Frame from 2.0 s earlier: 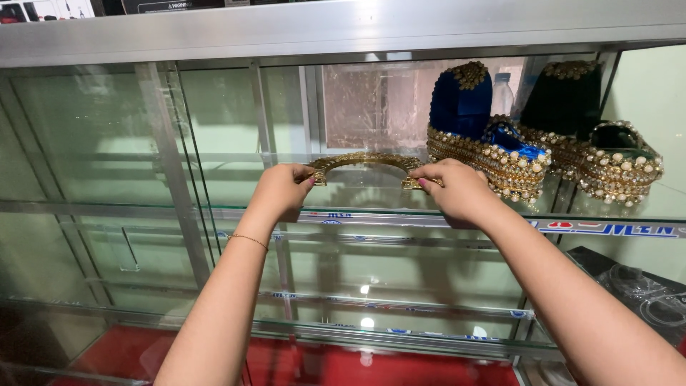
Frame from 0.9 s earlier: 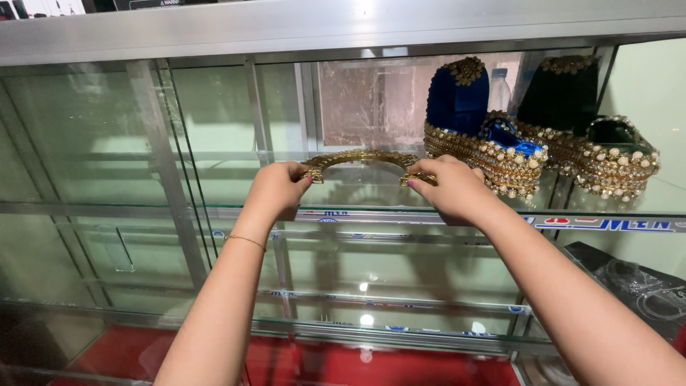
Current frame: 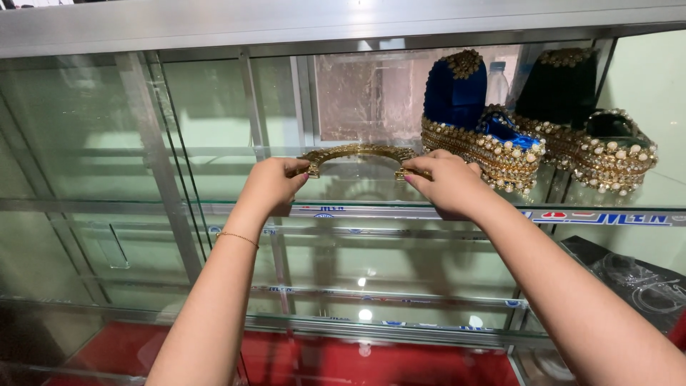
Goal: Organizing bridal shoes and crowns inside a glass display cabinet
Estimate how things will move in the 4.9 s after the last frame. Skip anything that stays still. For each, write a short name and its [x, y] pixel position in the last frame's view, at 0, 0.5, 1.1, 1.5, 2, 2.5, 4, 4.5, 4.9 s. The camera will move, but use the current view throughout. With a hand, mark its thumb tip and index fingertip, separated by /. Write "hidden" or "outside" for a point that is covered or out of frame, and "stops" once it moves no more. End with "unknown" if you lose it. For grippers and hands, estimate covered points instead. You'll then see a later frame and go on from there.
left hand: [304, 179]/[307, 166] [303, 181]/[308, 167] [303, 182]/[311, 172] [302, 180]/[312, 169] [316, 175]/[322, 165] [361, 203]/[365, 176] outside outside outside
right hand: [409, 177]/[404, 167] [407, 177]/[400, 167] [409, 176]/[399, 169] [409, 179]/[399, 172] [414, 174]/[407, 165] [439, 211]/[427, 191] outside outside outside

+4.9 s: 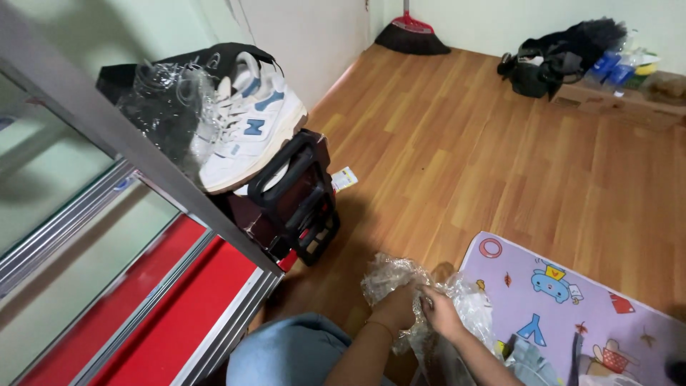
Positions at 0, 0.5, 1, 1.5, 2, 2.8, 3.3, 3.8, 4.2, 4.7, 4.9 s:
silver tiara in clear plastic bag: [402, 287] [402, 285] [395, 285] [391, 285] [396, 271] [395, 276] [395, 244] [353, 228] [238, 264] outside hidden
left hand: [400, 313]/[416, 281] [392, 310]/[403, 285] [386, 309]/[392, 281] [385, 313]/[384, 295] [383, 312]/[387, 304] [388, 299]/[383, 283] [382, 259]/[361, 249] [313, 257]/[308, 229] [166, 309]/[173, 267] unknown
right hand: [423, 303]/[415, 284] [420, 316]/[420, 300] [399, 310]/[421, 309] [400, 307]/[401, 311] [390, 311]/[393, 294] [399, 307]/[402, 305] [398, 278]/[414, 266] [391, 263]/[390, 257] [311, 301]/[326, 291] outside unknown

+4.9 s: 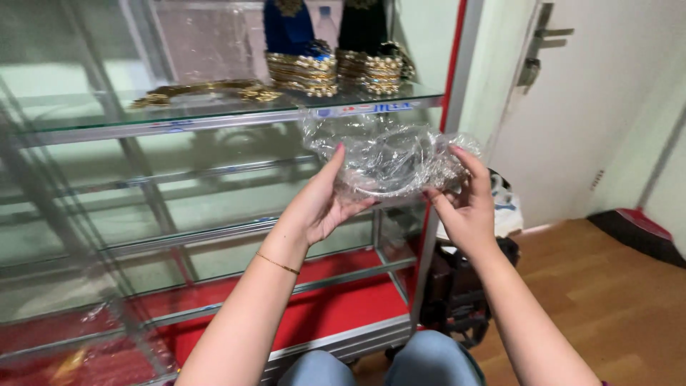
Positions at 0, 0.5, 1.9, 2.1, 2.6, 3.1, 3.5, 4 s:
silver tiara in clear plastic bag: [394, 161] [324, 108] [203, 31] [194, 26] [162, 25] [148, 34] [139, 52] [147, 71]
left hand: [341, 142]/[359, 165] [257, 120]/[282, 129] [160, 44]/[145, 49] [150, 35]/[133, 44] [127, 31]/[109, 47] [121, 43]/[105, 62] [113, 55]/[87, 61] [120, 59]/[96, 77]
right hand: [428, 189]/[462, 155] [357, 134]/[379, 94] [235, 50]/[244, 21] [226, 44]/[234, 15] [194, 44]/[200, 16] [179, 50]/[183, 27] [168, 63]/[170, 40] [170, 80]/[168, 62]

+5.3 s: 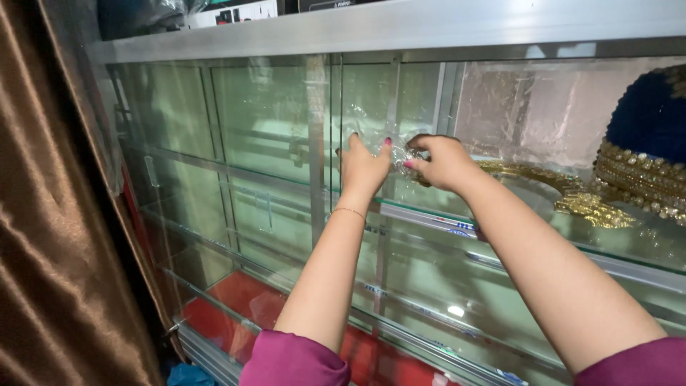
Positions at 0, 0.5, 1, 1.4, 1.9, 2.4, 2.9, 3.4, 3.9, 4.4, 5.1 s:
left hand: [390, 140]/[356, 138] [377, 142]/[365, 143] [375, 142]/[362, 143] [370, 143]/[361, 144] [361, 147]/[353, 143] [354, 146]/[353, 135] [354, 140]/[349, 138] [353, 148]/[349, 134] [371, 127]/[351, 132] [373, 134]/[350, 131] [371, 140]/[356, 136]
right hand: [410, 165]/[410, 149] [415, 152]/[413, 146] [421, 153]/[422, 140] [425, 147]/[432, 140] [432, 147]/[418, 146] [429, 147]/[419, 142] [419, 154]/[411, 148] [418, 147]/[409, 135] [407, 165]/[416, 133] [415, 158]/[417, 135] [409, 155]/[413, 141]

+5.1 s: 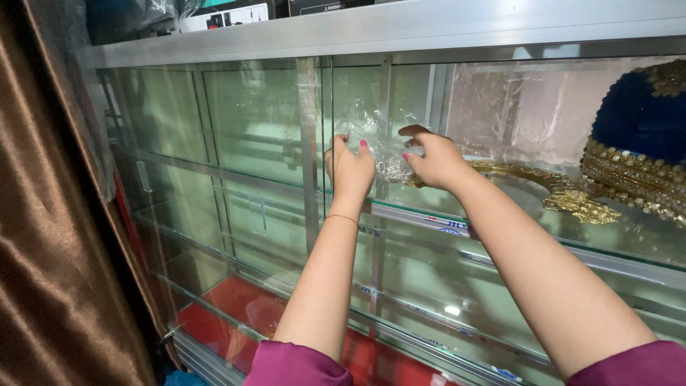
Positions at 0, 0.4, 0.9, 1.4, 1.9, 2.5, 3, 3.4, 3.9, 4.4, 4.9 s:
gold arched headpiece: [517, 172] [517, 172] [517, 172] [517, 172] [484, 181] [476, 178] [470, 175] [458, 177] stops
silver tiara in clear plastic bag: [383, 150] [384, 151] [389, 154] [392, 164] [389, 181] [389, 181] [389, 181] [389, 181] [389, 181] hidden hidden
left hand: [363, 143]/[348, 139] [372, 137]/[345, 139] [366, 145]/[335, 138] [375, 149]/[336, 129] [392, 170]/[379, 137] [435, 199]/[437, 180] [432, 202]/[427, 189] [474, 254]/[475, 220] outside unknown
right hand: [402, 157]/[405, 143] [398, 151]/[404, 137] [406, 169]/[410, 128] [436, 172]/[440, 149] [509, 196]/[507, 182] [523, 217]/[518, 206] [538, 228]/[532, 228] [623, 298]/[594, 271] outside unknown

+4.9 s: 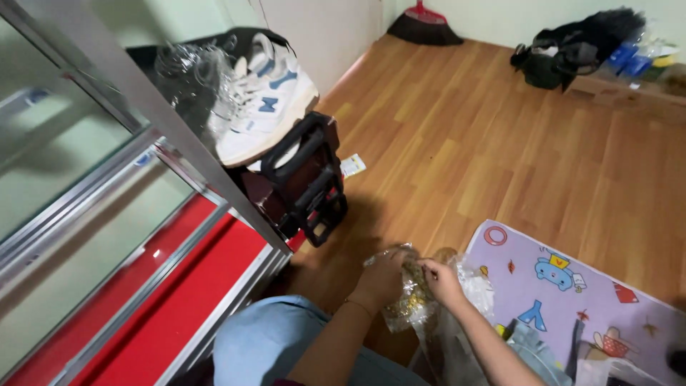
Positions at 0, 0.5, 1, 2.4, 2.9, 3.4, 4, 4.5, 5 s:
gold floral crown in clear plastic bag: [407, 295] [402, 260] [398, 256] [415, 240] [434, 208] [406, 159] [319, 90] [163, 78] outside
left hand: [403, 275]/[415, 258] [408, 289]/[407, 277] [407, 283]/[404, 272] [389, 237]/[386, 224] [401, 203]/[388, 195] [353, 166]/[352, 156] [214, 136]/[221, 96] outside unknown
right hand: [426, 270]/[415, 263] [426, 277]/[427, 264] [403, 277]/[427, 259] [424, 237]/[427, 227] [447, 186]/[442, 168] [434, 106]/[429, 36] [475, 109]/[437, 49] [360, 64]/outside outside

